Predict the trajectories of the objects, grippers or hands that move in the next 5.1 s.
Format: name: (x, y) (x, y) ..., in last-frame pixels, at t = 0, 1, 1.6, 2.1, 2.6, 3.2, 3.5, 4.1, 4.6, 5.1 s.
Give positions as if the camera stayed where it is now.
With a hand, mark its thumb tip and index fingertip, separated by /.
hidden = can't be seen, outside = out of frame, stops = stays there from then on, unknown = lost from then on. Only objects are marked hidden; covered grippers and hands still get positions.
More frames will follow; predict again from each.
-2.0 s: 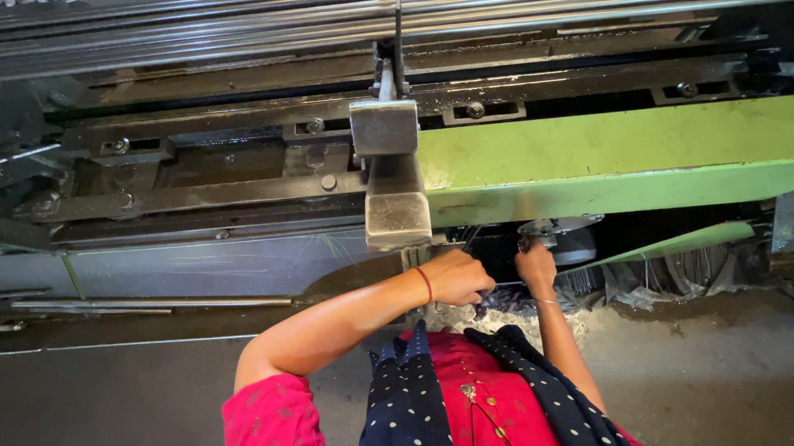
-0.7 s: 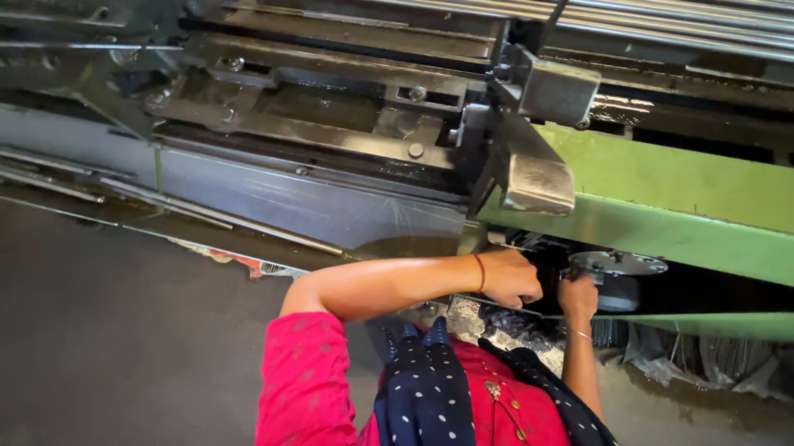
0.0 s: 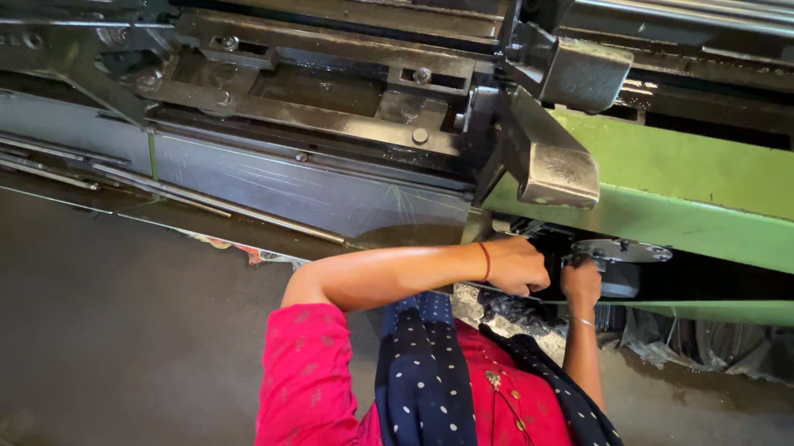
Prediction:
small metal wrench: (572, 260) (573, 257) (573, 255) (570, 255) (569, 251) (633, 261) (637, 263) (603, 265) (612, 244) (597, 249)
left hand: (524, 293)/(528, 286) (533, 290)/(534, 282) (538, 283)/(534, 278) (534, 275)/(535, 272) (540, 273)/(541, 272) (555, 282)/(556, 277) (555, 281)/(555, 275) (553, 288)/(552, 281) (548, 288)/(548, 280) (539, 286)/(540, 282)
right hand: (572, 261)/(577, 258) (571, 259)/(578, 258) (571, 264)/(578, 259) (568, 258)/(573, 253) (567, 258)/(575, 249) (614, 262)/(634, 258) (634, 263)/(640, 260) (606, 267)/(593, 262) (611, 242)/(610, 244) (596, 254)/(601, 242)

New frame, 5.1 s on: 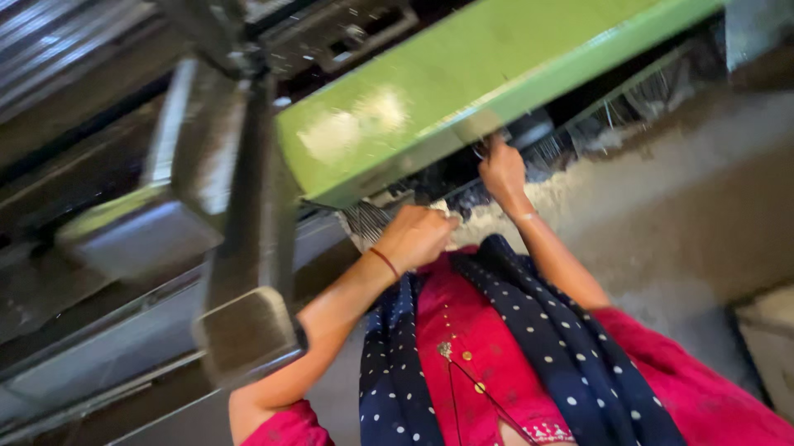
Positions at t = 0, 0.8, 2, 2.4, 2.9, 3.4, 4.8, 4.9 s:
left hand: (446, 237)/(445, 230) (445, 245)/(445, 236) (443, 247)/(444, 239) (443, 240)/(440, 236) (446, 249)/(445, 238) (447, 250)/(451, 238) (441, 255)/(444, 241) (440, 254)/(444, 241)
right hand: (490, 151)/(487, 136) (495, 149)/(488, 152) (486, 148)/(491, 145) stops

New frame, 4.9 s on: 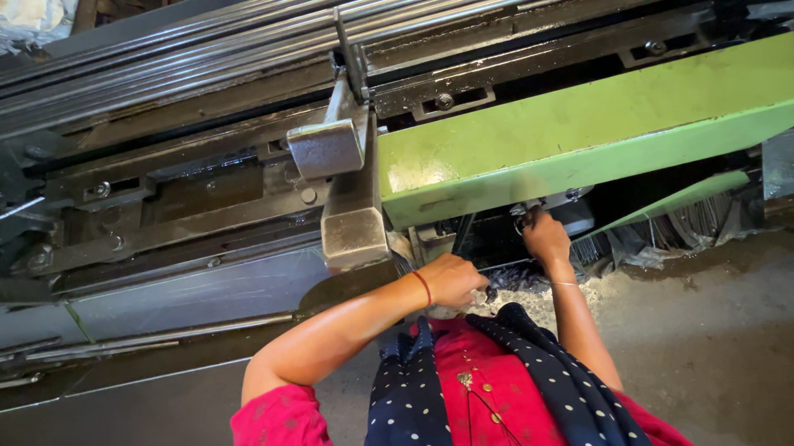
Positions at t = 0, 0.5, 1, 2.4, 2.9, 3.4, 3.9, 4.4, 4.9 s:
small metal wrench: (530, 218) (531, 217) (531, 219) (531, 216) (532, 213) (531, 212) (536, 213) (539, 208) (537, 203)
left hand: (470, 299)/(476, 288) (471, 299)/(475, 289) (471, 299)/(476, 290) (471, 302)/(474, 289) (468, 299)/(474, 284) (470, 300)/(472, 286) (468, 301)/(472, 287) (473, 293)/(475, 279) (478, 270)/(482, 256)

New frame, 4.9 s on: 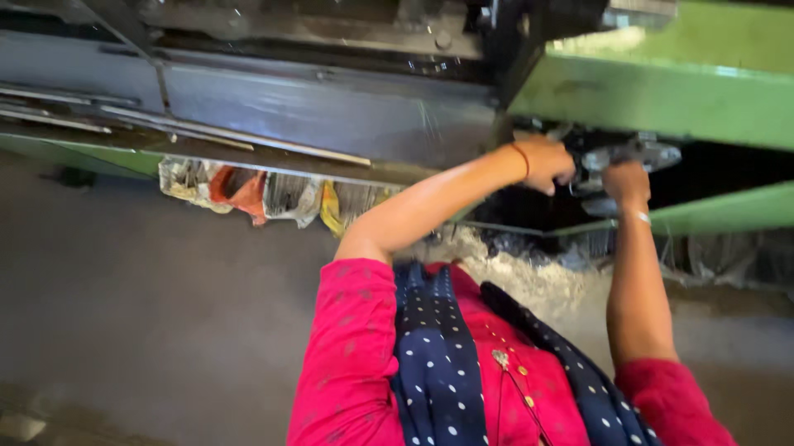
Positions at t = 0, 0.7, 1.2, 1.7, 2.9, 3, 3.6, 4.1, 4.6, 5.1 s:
small metal wrench: (620, 161) (613, 161) (607, 161) (597, 161) (610, 173) stops
left hand: (550, 194)/(559, 182) (523, 167)/(528, 157) (524, 171)/(525, 165) (523, 180)/(519, 175) (551, 136)/(552, 130) (550, 134)/(550, 129) (542, 157)/(541, 155) (540, 158)/(538, 154) (541, 158)/(539, 152) (533, 167)/(535, 156)

